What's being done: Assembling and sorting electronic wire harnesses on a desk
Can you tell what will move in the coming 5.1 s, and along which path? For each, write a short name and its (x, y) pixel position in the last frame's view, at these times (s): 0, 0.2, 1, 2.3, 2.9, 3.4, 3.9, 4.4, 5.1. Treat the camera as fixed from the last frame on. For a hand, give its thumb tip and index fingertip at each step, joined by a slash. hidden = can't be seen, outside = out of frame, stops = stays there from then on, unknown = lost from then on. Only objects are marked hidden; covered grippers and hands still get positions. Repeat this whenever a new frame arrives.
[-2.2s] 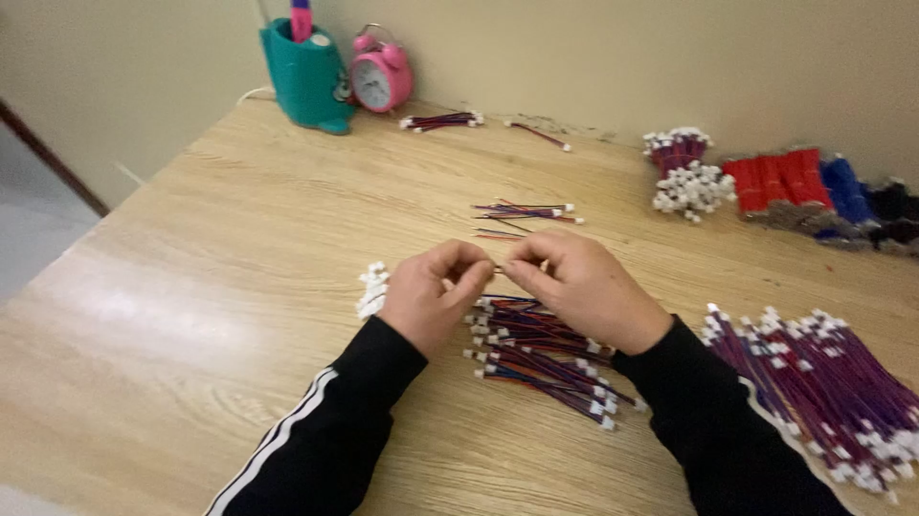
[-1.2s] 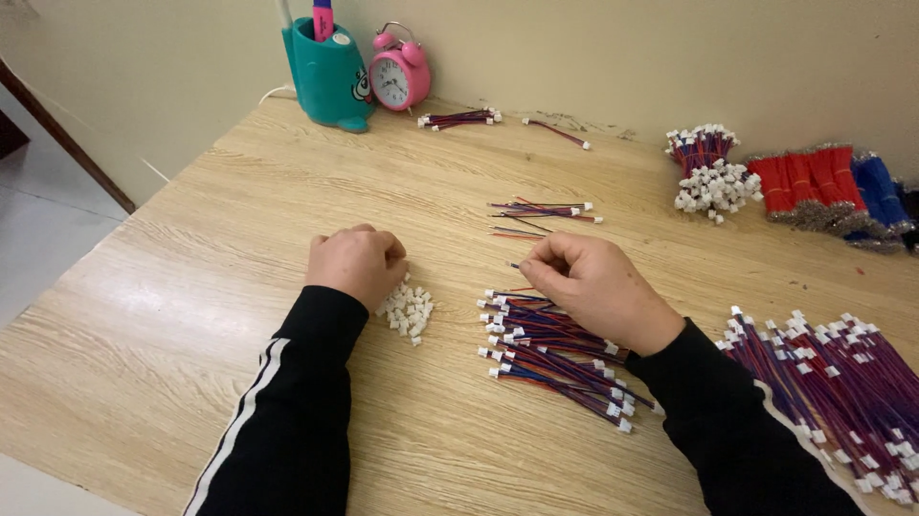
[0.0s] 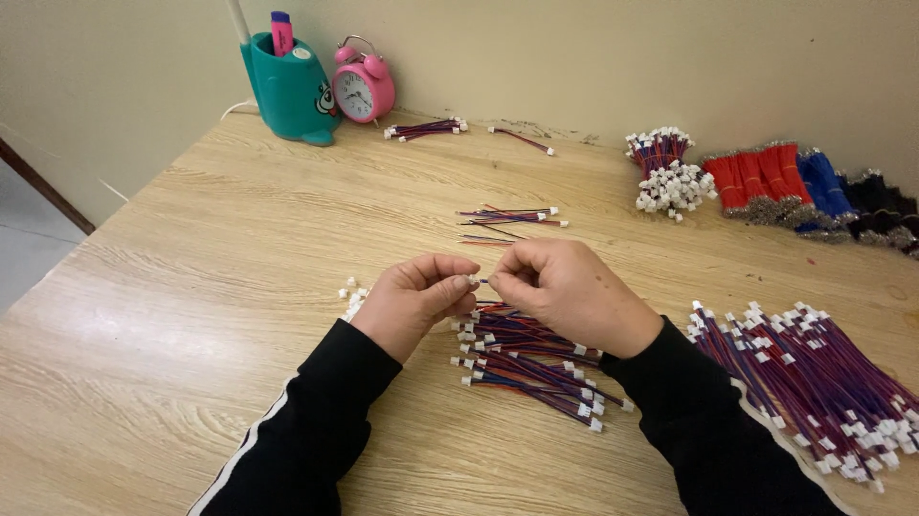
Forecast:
right hand: (496, 281)/(498, 290) (494, 281)/(500, 287) (495, 280)/(502, 286) (487, 277)/(487, 286) (487, 278)/(486, 284) (483, 280)/(478, 267) (482, 278)/(480, 279) (489, 273)/(497, 276) (483, 273)/(493, 278)

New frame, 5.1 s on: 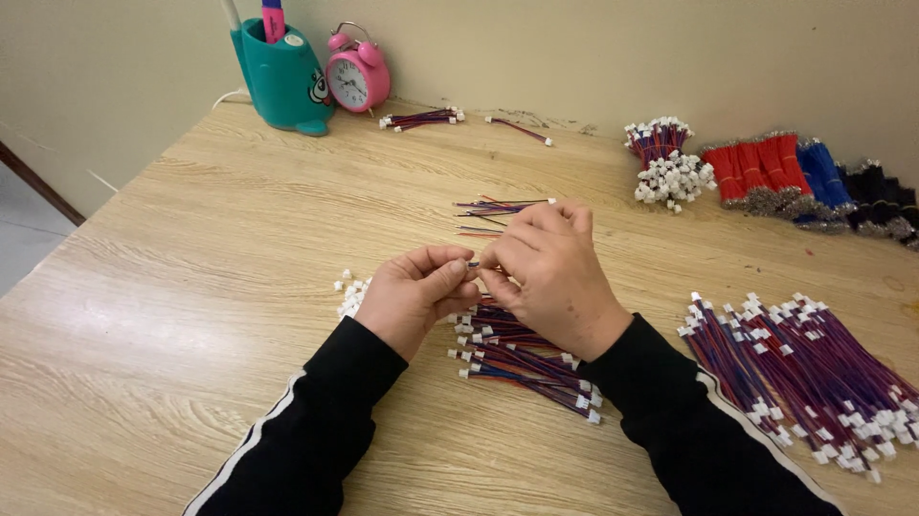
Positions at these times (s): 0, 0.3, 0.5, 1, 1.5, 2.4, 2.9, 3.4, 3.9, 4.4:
red, blue and black wire harness: (485, 267) (483, 264) (483, 261) (483, 261) (505, 261) (512, 298) (512, 298) (512, 298) hidden hidden
red, blue and black wire harness: (482, 229) (482, 229) (482, 229) (482, 229) (482, 229) (515, 193) (500, 253) (494, 239) (484, 276) (485, 265)
left hand: (460, 265)/(467, 256) (462, 261)/(467, 251) (454, 258)/(461, 249) (459, 259)/(467, 251) (458, 261)/(461, 251) (479, 291)/(479, 264) (498, 270)/(503, 252) (453, 259)/(462, 260) (474, 272)/(480, 274) (475, 265)/(478, 261)
right hand: (480, 265)/(491, 270) (480, 264)/(492, 268) (482, 266)/(490, 268) (481, 264)/(488, 271) (505, 264)/(504, 265) (546, 223)/(554, 224) (503, 261)/(493, 237) (551, 239)/(544, 216) (488, 273)/(493, 267) (503, 258)/(498, 264)

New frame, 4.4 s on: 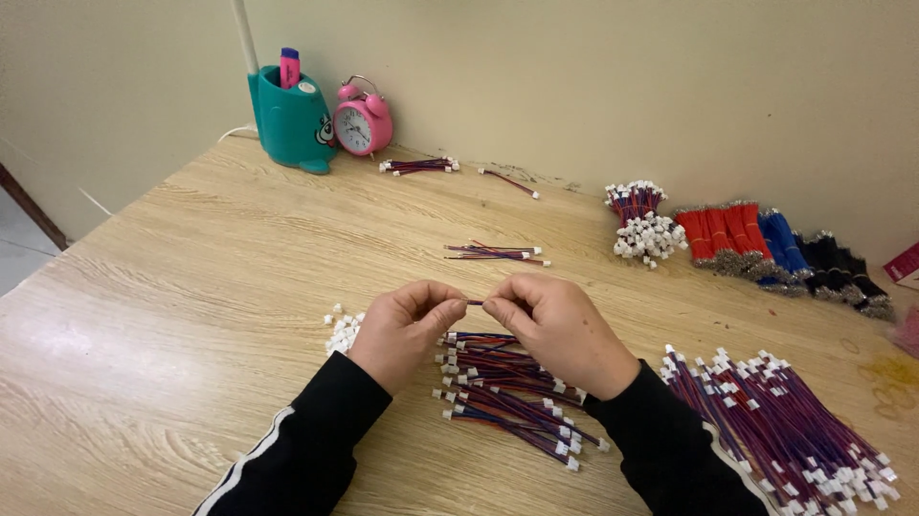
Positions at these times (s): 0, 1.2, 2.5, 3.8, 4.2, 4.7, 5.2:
left hand: (463, 303)/(466, 300) (344, 298)/(337, 285) (455, 313)/(459, 295) (459, 307)/(465, 296) (464, 308)/(470, 307) (461, 303)/(468, 306) (460, 298)/(468, 301)
right hand: (490, 298)/(485, 304) (496, 302)/(493, 304) (482, 314)/(484, 319) (482, 314)/(484, 321) (480, 318)/(484, 326) (481, 313)/(481, 320) (478, 308)/(480, 313)

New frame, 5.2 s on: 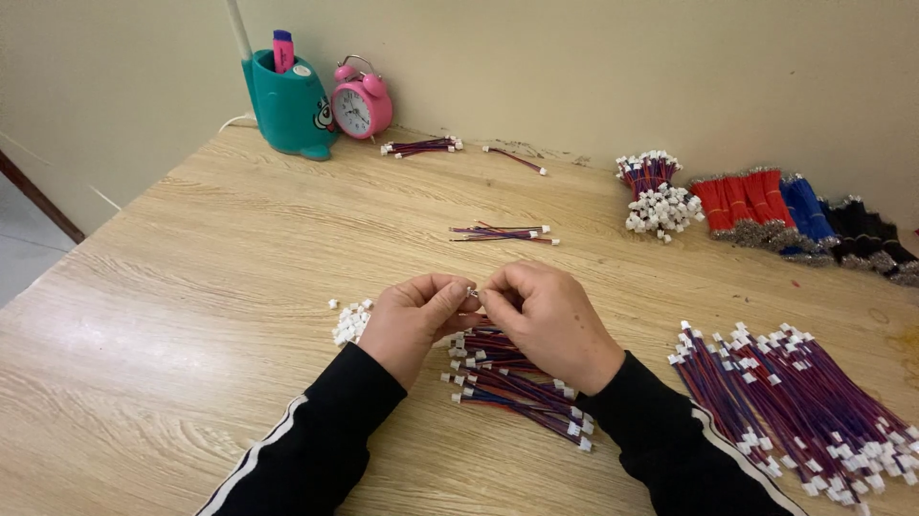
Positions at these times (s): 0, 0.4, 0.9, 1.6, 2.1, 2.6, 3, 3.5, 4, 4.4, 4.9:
left hand: (464, 282)/(473, 285) (467, 283)/(476, 284) (458, 276)/(468, 281) (450, 275)/(451, 270) (452, 275)/(446, 266) (458, 277)/(453, 265) stops

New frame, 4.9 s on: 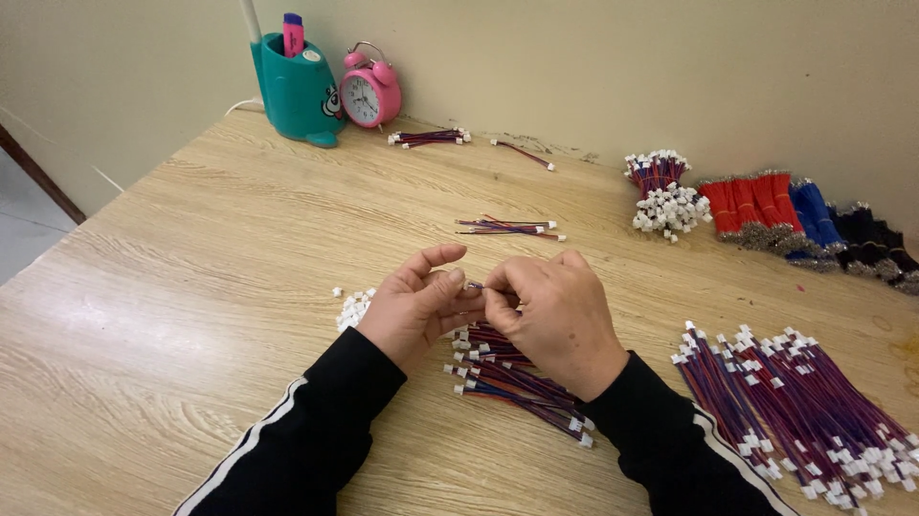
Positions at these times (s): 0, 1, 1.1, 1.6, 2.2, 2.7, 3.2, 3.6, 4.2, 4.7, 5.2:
left hand: (458, 275)/(462, 254) (458, 277)/(465, 256) (460, 275)/(465, 257) (464, 276)/(468, 258) (465, 275)/(468, 257) (469, 278)/(468, 251) (475, 282)/(478, 279) (476, 282)/(480, 283) (458, 271)/(464, 276) (459, 270)/(464, 278) (459, 272)/(459, 265)

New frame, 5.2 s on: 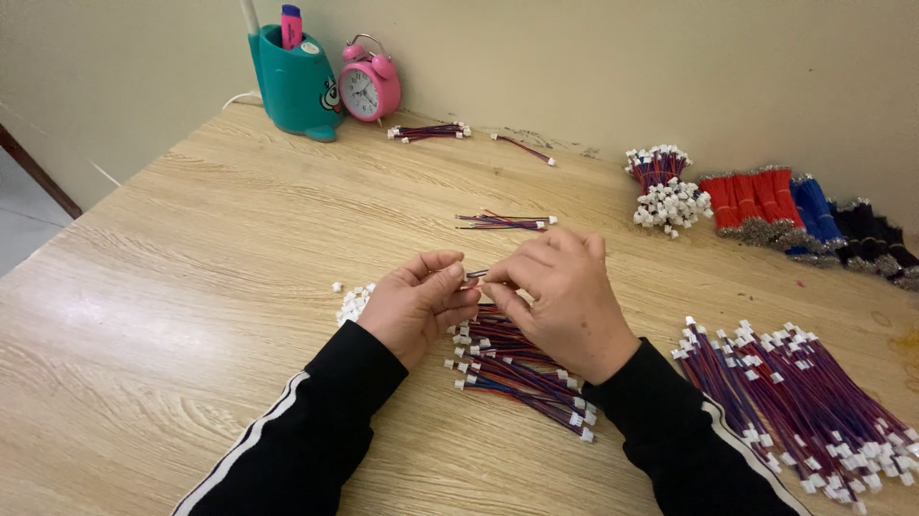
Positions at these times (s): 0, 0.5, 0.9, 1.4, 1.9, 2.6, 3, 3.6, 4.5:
red, blue and black wire harness: (484, 275) (489, 275) (489, 277) (487, 282) (519, 310) (519, 310) (519, 310) (519, 310) hidden
red, blue and black wire harness: hidden (513, 219) (513, 219) (513, 219) (513, 219) (538, 244) (508, 258) (516, 267) (490, 295)
left hand: (459, 267)/(459, 260) (458, 271)/(462, 259) (461, 272)/(463, 260) (465, 274)/(465, 261) (477, 292)/(486, 287) (475, 295)/(480, 275) (470, 266)/(472, 234) (468, 286)/(475, 283) (479, 295)/(478, 299)
right hand: (487, 284)/(490, 285) (495, 278)/(504, 284) (495, 280)/(502, 291) (488, 279)/(494, 287) (567, 227)/(563, 220) (579, 230)/(575, 236) (557, 241)/(548, 243) (557, 246)/(549, 248) (499, 286)/(492, 284)

